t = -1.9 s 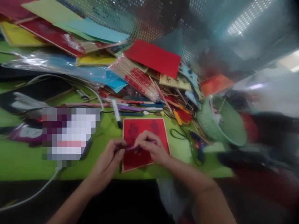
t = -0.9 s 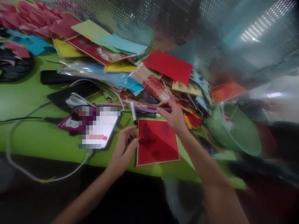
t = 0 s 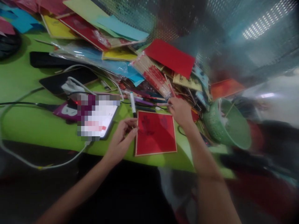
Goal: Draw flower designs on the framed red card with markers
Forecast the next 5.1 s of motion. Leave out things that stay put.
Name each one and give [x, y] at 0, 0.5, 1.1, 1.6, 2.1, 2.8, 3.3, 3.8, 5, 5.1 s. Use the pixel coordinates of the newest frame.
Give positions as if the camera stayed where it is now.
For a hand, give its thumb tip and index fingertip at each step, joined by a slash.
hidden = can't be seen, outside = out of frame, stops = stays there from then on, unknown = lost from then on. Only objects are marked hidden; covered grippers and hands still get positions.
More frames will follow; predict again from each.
white marker: [164, 105] [158, 130] [179, 115] [158, 115] [156, 114] [157, 114] [156, 127] [148, 137] [162, 102] [159, 103]
left hand: [136, 128]/[137, 121] [146, 132]/[146, 133] [139, 144]/[139, 148] [140, 146]/[141, 148] [139, 147]/[140, 148] [138, 146]/[140, 148] [136, 139]/[138, 140] [140, 142]/[143, 142] [140, 144]/[145, 136] [140, 143]/[145, 135]
right hand: [169, 106]/[166, 105] [158, 133]/[155, 127] [180, 110]/[177, 113] [155, 114]/[158, 115] [153, 114]/[157, 116] [155, 114]/[159, 116] [155, 131]/[157, 129] [154, 129]/[150, 137] [166, 103]/[166, 104] [161, 105]/[160, 105]

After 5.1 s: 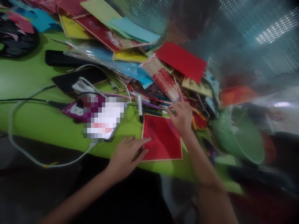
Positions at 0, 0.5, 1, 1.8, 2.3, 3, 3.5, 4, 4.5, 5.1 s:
blue marker: [153, 112] [155, 111] [160, 139] [167, 119] [164, 118] stops
left hand: [145, 148]/[150, 140] [145, 147]/[151, 139] [148, 137]/[152, 128] [143, 149]/[142, 150] [139, 135]/[138, 138] [139, 145]/[142, 144] stops
right hand: [168, 109]/[167, 109] [161, 113]/[160, 113] [171, 135]/[171, 133] [165, 118]/[166, 117] [163, 116]/[165, 118] stops

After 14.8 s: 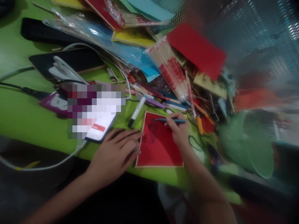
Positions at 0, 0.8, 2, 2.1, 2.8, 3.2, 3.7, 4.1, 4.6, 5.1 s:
blue marker: [170, 121] [176, 125] [173, 126] stops
right hand: [167, 117]/[169, 120] [174, 122]/[176, 124] [169, 122]/[171, 125] stops

